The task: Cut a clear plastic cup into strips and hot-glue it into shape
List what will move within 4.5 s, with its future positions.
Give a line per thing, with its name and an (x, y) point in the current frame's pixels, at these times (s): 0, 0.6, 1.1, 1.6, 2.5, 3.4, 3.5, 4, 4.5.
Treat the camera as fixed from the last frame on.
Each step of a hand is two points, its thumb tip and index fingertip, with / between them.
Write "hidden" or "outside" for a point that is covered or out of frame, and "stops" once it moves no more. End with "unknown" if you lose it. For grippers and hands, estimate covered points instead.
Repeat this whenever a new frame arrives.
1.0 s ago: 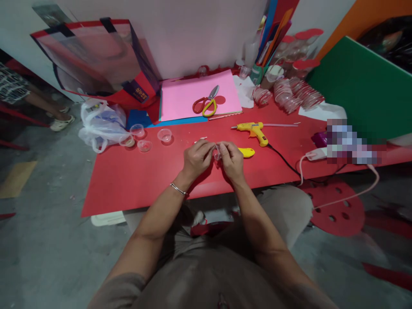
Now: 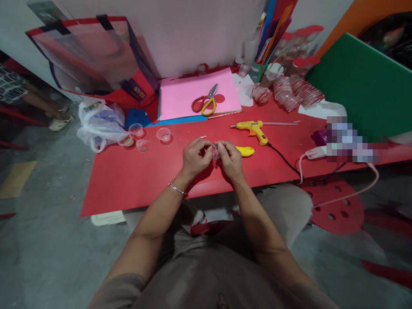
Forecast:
right hand: (219, 146)/(214, 146) (218, 147)/(212, 148) (219, 145)/(213, 149) (222, 143)/(213, 150) (226, 140)/(217, 148) (224, 141)/(221, 143) (225, 141)/(221, 143) (226, 139)/(219, 145) (223, 141)/(217, 148)

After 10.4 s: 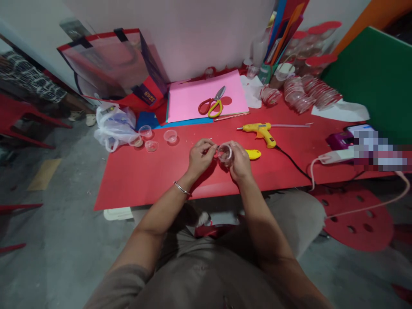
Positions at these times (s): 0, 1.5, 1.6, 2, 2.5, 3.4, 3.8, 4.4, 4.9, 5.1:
small clear plastic cup: (225, 154) (225, 155) (225, 155) (221, 155) (225, 151) (215, 151) (218, 152) stops
left hand: (215, 145)/(215, 154) (222, 151)/(220, 152) (221, 151)/(220, 151) (217, 147)/(218, 147) (230, 161)/(230, 143) (220, 149)/(221, 144) (222, 151)/(224, 144) (224, 153)/(229, 146) (221, 148)/(224, 144) (223, 149)/(225, 145)
right hand: (231, 139)/(224, 146) (236, 147)/(224, 148) (235, 146)/(223, 147) (224, 148)/(218, 148) (233, 147)/(226, 143) (221, 148)/(218, 146) stops

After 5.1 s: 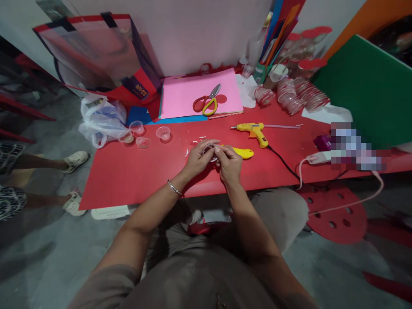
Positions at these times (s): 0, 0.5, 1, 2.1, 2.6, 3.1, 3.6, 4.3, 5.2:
small clear plastic cup: (212, 152) (214, 154) (209, 149) (213, 156) (217, 155) stops
left hand: (216, 148)/(219, 143) (218, 151)/(222, 146) (206, 140)/(210, 138) (212, 150)/(211, 154) (210, 150)/(213, 154) (210, 148)/(214, 151) (215, 152)/(211, 157) (213, 150)/(212, 153) (211, 150)/(211, 152)
right hand: (216, 148)/(213, 147) (216, 148)/(215, 151) (203, 158)/(210, 138) (209, 158)/(210, 145) (213, 155)/(213, 146) (213, 153)/(215, 147) (214, 156)/(212, 147) (216, 153)/(216, 146) (218, 154)/(217, 147)

